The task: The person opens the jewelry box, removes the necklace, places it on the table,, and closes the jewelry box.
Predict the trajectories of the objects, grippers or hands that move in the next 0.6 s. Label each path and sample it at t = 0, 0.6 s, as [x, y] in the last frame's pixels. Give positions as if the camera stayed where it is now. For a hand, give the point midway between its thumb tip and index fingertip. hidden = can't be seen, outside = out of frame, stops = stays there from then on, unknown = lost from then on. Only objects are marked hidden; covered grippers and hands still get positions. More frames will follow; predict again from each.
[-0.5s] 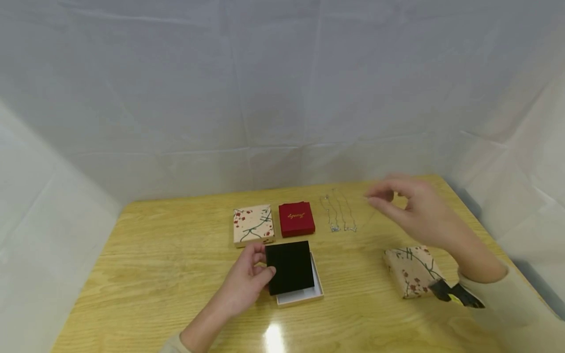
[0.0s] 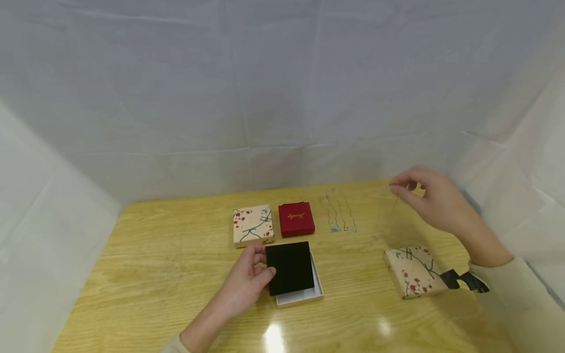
thin silver necklace with curved pendant: [390, 216] [376, 214]
right hand: [380, 189] [372, 175]

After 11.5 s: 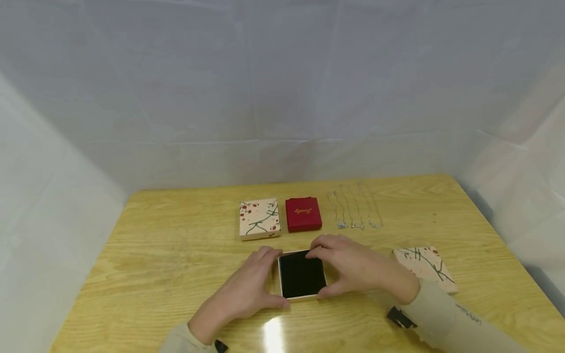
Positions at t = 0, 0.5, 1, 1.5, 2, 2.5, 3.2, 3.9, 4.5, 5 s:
cream floral jewelry box lid: [426, 269] [426, 269] [426, 269] [426, 269] [426, 269] [426, 269] [419, 271] [421, 272] [416, 268] [403, 260]
right hand: [304, 273] [303, 274] [303, 271] [301, 272] [310, 264] [351, 258] [389, 268] [399, 271] [395, 264] [381, 256]

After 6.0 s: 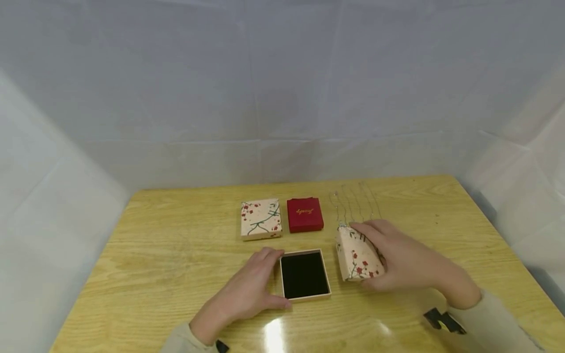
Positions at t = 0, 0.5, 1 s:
cream floral jewelry box lid: [363, 253] [346, 255] [331, 259]
right hand: [347, 250] [332, 252] [318, 254]

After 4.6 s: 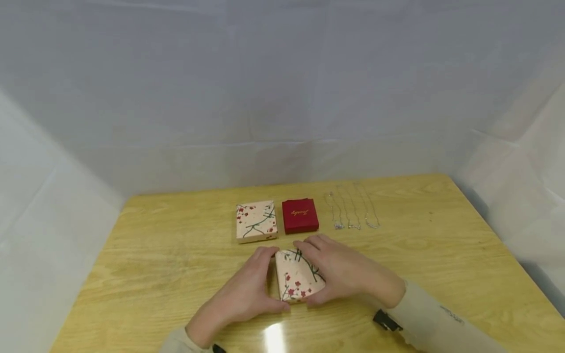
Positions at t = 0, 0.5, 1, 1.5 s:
right hand: [291, 268] [303, 270] stops

